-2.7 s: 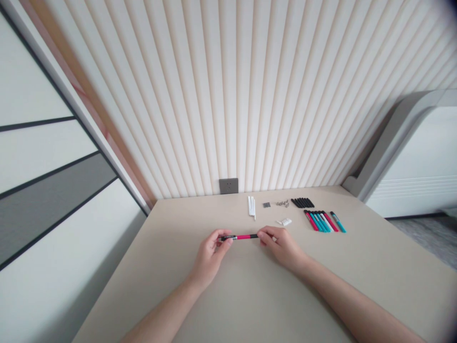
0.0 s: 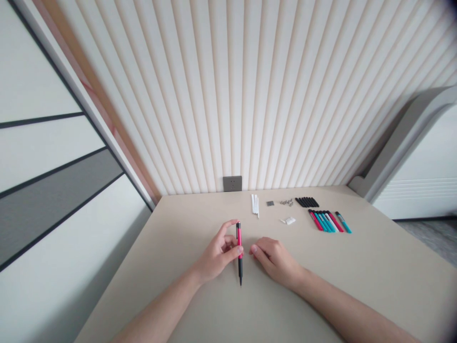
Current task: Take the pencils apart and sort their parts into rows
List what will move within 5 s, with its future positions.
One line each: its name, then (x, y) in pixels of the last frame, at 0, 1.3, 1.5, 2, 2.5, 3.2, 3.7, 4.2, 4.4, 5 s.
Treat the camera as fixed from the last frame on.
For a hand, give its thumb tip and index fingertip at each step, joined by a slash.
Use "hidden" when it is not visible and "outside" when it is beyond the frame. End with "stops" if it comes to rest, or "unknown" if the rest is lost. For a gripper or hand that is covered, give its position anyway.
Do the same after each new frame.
red and black mechanical pencil: (240, 252) (237, 250) (238, 250) (238, 245) (237, 240) (241, 237) (241, 240) (241, 242) (241, 243) (243, 237)
left hand: (244, 248)/(240, 224) (241, 243)/(236, 222) (241, 243)/(236, 222) (241, 241)/(232, 216) (241, 239)/(234, 222) (233, 231)/(232, 232) (235, 233)/(235, 236) (233, 233)/(234, 237) (234, 235)/(234, 238) (233, 231)/(232, 229)
right hand: (253, 247)/(259, 262) (251, 250)/(260, 264) (250, 250)/(260, 263) (250, 253)/(256, 265) (245, 265)/(250, 269) (254, 246)/(257, 246) (255, 247)/(254, 258) (253, 253)/(248, 253) (254, 253)/(252, 259) (254, 248)/(250, 245)

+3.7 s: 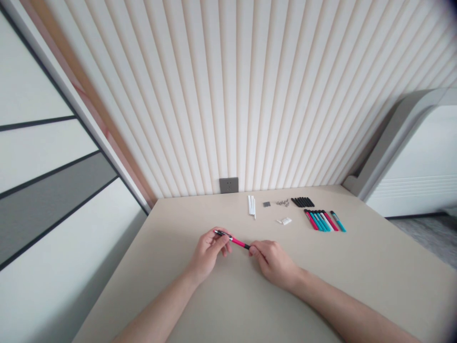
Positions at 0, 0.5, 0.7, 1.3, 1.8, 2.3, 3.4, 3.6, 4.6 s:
red and black mechanical pencil: (237, 242) (237, 243) (238, 245) (239, 239) (239, 238) (291, 192) (342, 191) stops
left hand: (230, 235)/(232, 237) (229, 235)/(231, 239) (230, 237)/(231, 240) (229, 232)/(229, 231) (231, 235)/(229, 226) (232, 236)/(235, 238) (234, 237)/(236, 240) (234, 237)/(237, 241) (236, 242)/(239, 245)
right hand: (252, 248)/(251, 259) (249, 254)/(245, 255) (250, 255)/(248, 261) (251, 249)/(247, 247) (251, 247)/(247, 249) (301, 202)/(297, 203) (346, 196)/(346, 201) (345, 194)/(346, 199) (295, 201)/(294, 202)

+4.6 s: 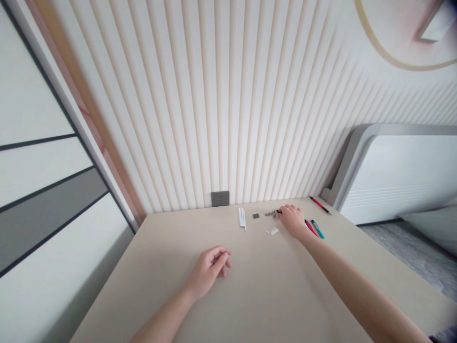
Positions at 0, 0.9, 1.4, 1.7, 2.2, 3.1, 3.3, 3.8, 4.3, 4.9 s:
black pencil grip section: (279, 212) (242, 225) (229, 245) (229, 248) (228, 246) (230, 254) stops
left hand: (229, 254)/(232, 257) (228, 252)/(229, 245) (230, 258)/(227, 237) (230, 259)/(228, 240) (229, 256)/(226, 241) (233, 258)/(232, 258) stops
right hand: (282, 213)/(281, 214) (245, 224)/(241, 229) (232, 244)/(230, 248) (232, 246)/(231, 250) (232, 250)/(228, 248) (233, 253)/(231, 249) (245, 238)/(240, 238) (274, 217)/(270, 216) (258, 221)/(256, 221) (256, 224)/(255, 224)

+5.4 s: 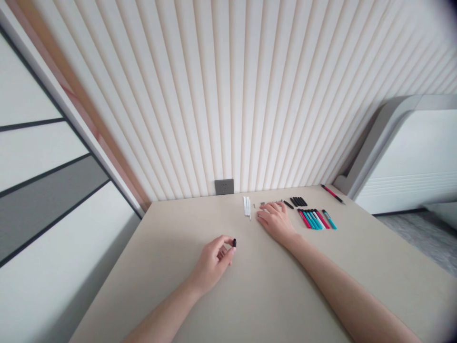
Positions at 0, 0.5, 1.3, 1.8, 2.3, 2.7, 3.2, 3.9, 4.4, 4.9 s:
black pencil grip section: (233, 243) (236, 244) (238, 246) (237, 245) (236, 245) (236, 248) (236, 248) (236, 248) (238, 250) (238, 251)
small metal spring: hidden (255, 217) (241, 237) hidden hidden hidden hidden hidden hidden hidden
thin white inner tube: (250, 210) (250, 210) (250, 210) (250, 210) (254, 216) (257, 218) (246, 219) (243, 236) stops
right hand: (260, 216)/(259, 218) (257, 217)/(255, 222) (243, 234)/(241, 240) (248, 228)/(245, 220) (259, 223)/(260, 229) (265, 221)/(264, 226) (251, 229)/(245, 226) (241, 245)/(237, 245) (245, 241)/(242, 243) (243, 241)/(241, 245)

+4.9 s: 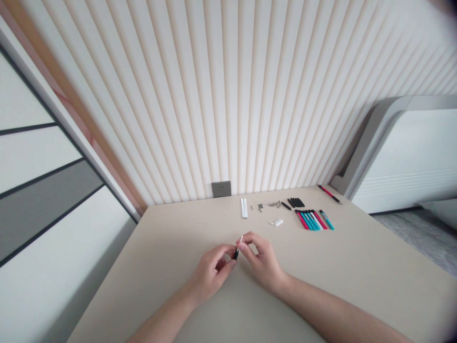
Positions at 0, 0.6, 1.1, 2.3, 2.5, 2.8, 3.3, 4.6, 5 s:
thin white inner tube: (240, 243) (234, 245) (231, 244) (232, 241) (234, 241) (232, 241) (227, 243) (226, 235) (223, 235)
red pencil barrel with black clip: (302, 220) (302, 220) (302, 220) (302, 220) (301, 216) (299, 212) (299, 213) (240, 245) (238, 243)
left hand: (234, 261)/(238, 254) (236, 261)/(237, 259) (234, 260)/(234, 259) (235, 258)/(235, 253) (235, 258)/(236, 254) (235, 258)/(235, 255) (234, 255)/(234, 254) (233, 252)/(235, 247) (232, 249)/(231, 248)
right hand: (240, 244)/(239, 248) (237, 250)/(234, 251) (239, 247)/(233, 253) (272, 214)/(272, 220) (293, 209)/(292, 212) (302, 214)/(301, 214) (300, 215)/(302, 217) (245, 249)/(237, 243) (261, 225)/(259, 224)

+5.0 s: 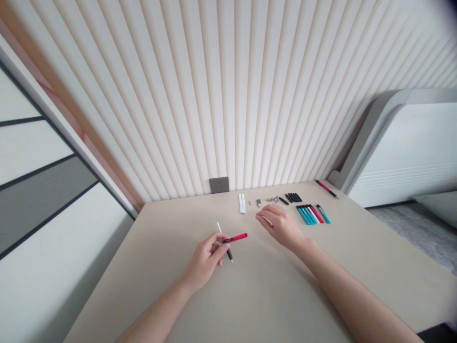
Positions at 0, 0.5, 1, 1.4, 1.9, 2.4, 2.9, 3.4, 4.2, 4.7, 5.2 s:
black pencil grip section: (229, 253) (230, 253) (225, 247) (225, 247) (228, 246) (232, 241) (241, 223) (255, 212) (252, 217) (255, 213) (255, 213)
thin white inner tube: (221, 231) (219, 230) (214, 229) (213, 229) (214, 229) (216, 238) (224, 224) (238, 210) (235, 217) (238, 215) (238, 215)
red pencil barrel with black clip: (236, 238) (236, 238) (234, 233) (232, 232) (232, 230) (229, 230) (211, 218) (211, 219) stops
small white plastic pencil part: hidden (272, 218) (252, 220) (247, 226) hidden hidden hidden hidden hidden hidden hidden
left hand: (229, 244)/(229, 243) (229, 244)/(228, 243) (225, 241)/(225, 239) (224, 240)/(224, 238) (225, 239)/(225, 238) (224, 238)/(224, 237) (211, 227)/(213, 227) (205, 225)/(207, 221) stops
right hand: (259, 221)/(256, 220) (271, 216)/(271, 220) (257, 221)/(253, 221) (252, 230)/(248, 230) (250, 230)/(243, 223) (235, 245)/(230, 242) (248, 224)/(244, 224) (261, 211)/(256, 215) (257, 215)/(255, 219) (261, 211)/(259, 217) (261, 212)/(258, 215)

